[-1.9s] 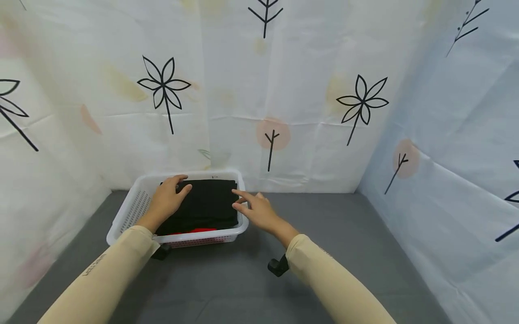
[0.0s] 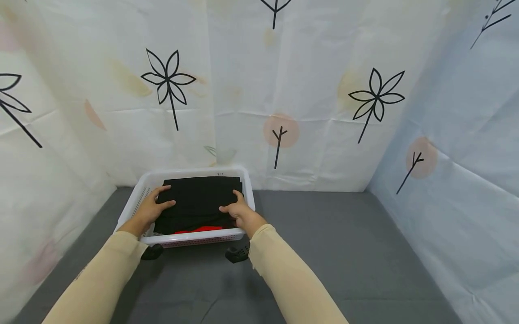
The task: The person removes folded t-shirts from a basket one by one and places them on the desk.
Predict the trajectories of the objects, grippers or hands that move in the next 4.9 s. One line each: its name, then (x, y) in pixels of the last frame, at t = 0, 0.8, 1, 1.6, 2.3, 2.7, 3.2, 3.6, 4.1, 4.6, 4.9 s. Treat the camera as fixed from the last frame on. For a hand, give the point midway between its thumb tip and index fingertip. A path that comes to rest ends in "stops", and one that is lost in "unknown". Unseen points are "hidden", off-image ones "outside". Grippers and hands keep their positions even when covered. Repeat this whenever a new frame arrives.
folded black t-shirt: (200, 203) (199, 204) (199, 204) (198, 204) (198, 203) (197, 203) (197, 201) (198, 198) (200, 194) (212, 189) (223, 186)
left hand: (169, 194) (168, 195) (168, 195) (168, 195) (167, 194) (166, 193) (166, 190) (166, 185) (167, 181) (179, 174) (188, 170)
right hand: (224, 200) (224, 201) (225, 201) (224, 201) (224, 198) (223, 196) (222, 193) (224, 190) (228, 186) (245, 182) (255, 178)

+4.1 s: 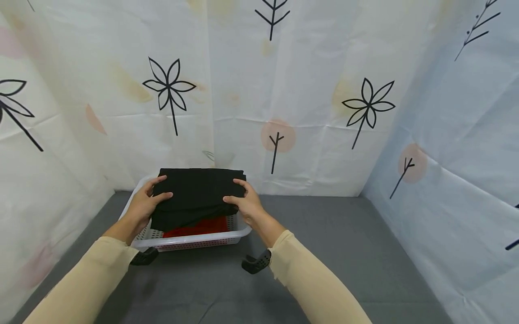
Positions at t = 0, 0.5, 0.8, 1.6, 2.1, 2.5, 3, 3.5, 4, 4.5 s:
folded black t-shirt: (199, 196) (211, 191) (221, 188) (267, 195) (295, 200) (313, 205) (319, 211) (310, 213) (306, 217) (306, 218)
left hand: (167, 184) (178, 177) (187, 173) (233, 182) (262, 188) (281, 193) (288, 202) (281, 205) (279, 208) (279, 211)
right hand: (226, 189) (242, 185) (252, 182) (298, 188) (328, 194) (347, 199) (351, 206) (338, 211) (333, 218) (331, 221)

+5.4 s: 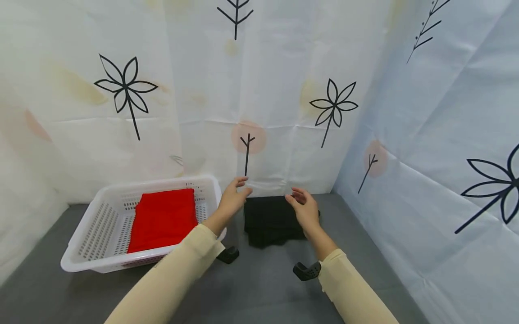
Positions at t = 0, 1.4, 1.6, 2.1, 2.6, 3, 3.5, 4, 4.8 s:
left hand: (246, 182) (137, 196) (141, 201) (145, 205) (147, 204) (148, 205) (151, 208) (155, 211) (152, 208)
right hand: (288, 192) (183, 215) (183, 218) (183, 225) (182, 226) (179, 226) stops

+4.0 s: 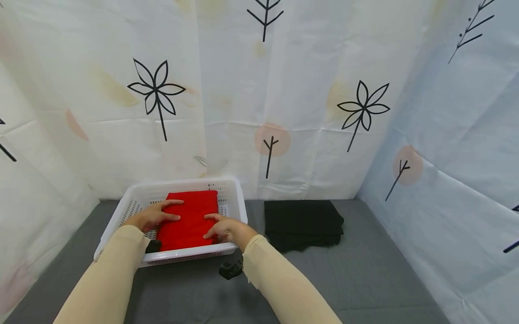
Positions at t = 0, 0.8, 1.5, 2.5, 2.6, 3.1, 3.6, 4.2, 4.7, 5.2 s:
folded red t-shirt: (189, 220) (188, 217) (187, 214) (192, 211) (192, 212) (200, 221) (204, 235) (221, 247) (237, 251) (252, 256)
left hand: (179, 211) (177, 207) (174, 199) (176, 193) (176, 194) (181, 201) (183, 213) (200, 223) (216, 227) (232, 233)
right hand: (201, 228) (200, 226) (202, 218) (210, 210) (212, 211) (220, 221) (226, 235) (244, 246) (260, 253) (276, 259)

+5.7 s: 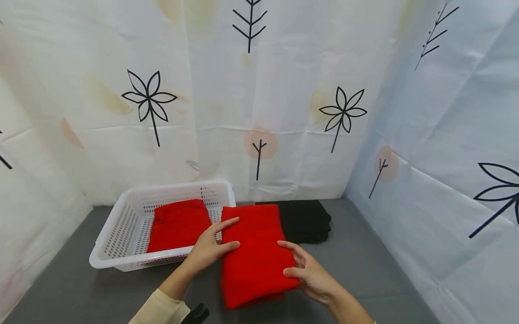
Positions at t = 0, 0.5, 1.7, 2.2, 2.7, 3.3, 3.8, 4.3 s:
folded red t-shirt: (256, 253) (275, 256) (314, 267) (331, 269) (339, 271) (342, 274) stops
left hand: (237, 232) (254, 235) (294, 248) (311, 252) (320, 255) (322, 258) (319, 262) (300, 257)
right hand: (278, 258) (297, 260) (336, 272) (354, 274) (365, 275) (367, 277) (371, 284) (364, 276)

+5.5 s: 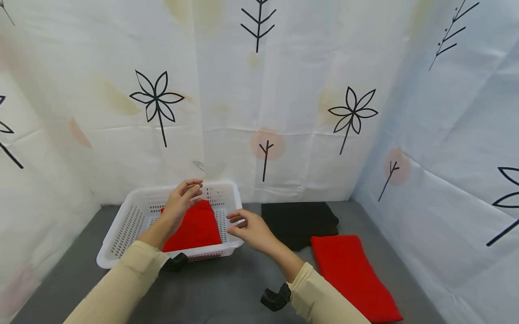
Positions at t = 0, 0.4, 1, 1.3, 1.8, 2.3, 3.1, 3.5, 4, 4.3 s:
left hand: (199, 183) (176, 186) (168, 207) (169, 211) (172, 217) (176, 219) (177, 220) (178, 220) (177, 217) (175, 213)
right hand: (225, 225) (207, 220) (202, 226) (202, 232) (201, 239) (201, 240) (200, 238) (199, 236) (200, 232) (199, 228)

